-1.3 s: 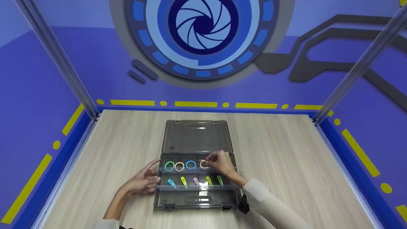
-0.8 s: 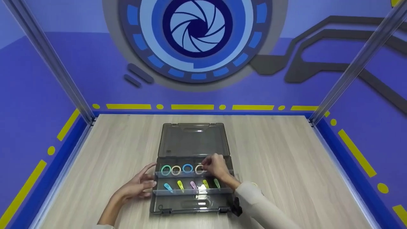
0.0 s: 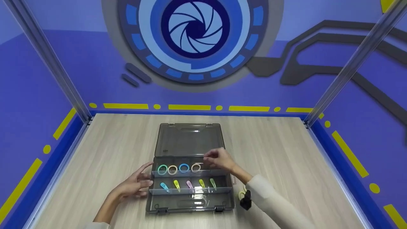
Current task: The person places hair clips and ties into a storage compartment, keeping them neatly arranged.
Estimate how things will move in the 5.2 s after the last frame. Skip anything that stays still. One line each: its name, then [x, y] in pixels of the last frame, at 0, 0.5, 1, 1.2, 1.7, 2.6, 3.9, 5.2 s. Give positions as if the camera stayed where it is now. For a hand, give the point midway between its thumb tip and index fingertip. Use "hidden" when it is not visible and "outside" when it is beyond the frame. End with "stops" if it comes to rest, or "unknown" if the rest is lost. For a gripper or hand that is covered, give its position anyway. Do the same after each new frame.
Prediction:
yellow hair tie: hidden [249, 188] [249, 188] [249, 188] [249, 187] [246, 166] [213, 163] [205, 169]
right hand: [207, 161] [234, 162] [246, 173] [250, 180] [251, 185] [248, 165] [217, 161] [215, 163]

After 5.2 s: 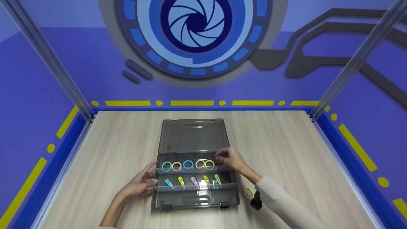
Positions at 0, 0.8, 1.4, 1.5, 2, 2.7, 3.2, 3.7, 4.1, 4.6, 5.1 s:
yellow hair tie: [249, 193] [249, 193] [249, 193] [250, 193] [256, 185] [248, 169] [246, 150] [233, 148] [222, 156] [220, 160] [219, 162]
right hand: [219, 159] [253, 182] [251, 190] [251, 191] [256, 182] [252, 167] [250, 150] [237, 147] [227, 155] [224, 159] [223, 160]

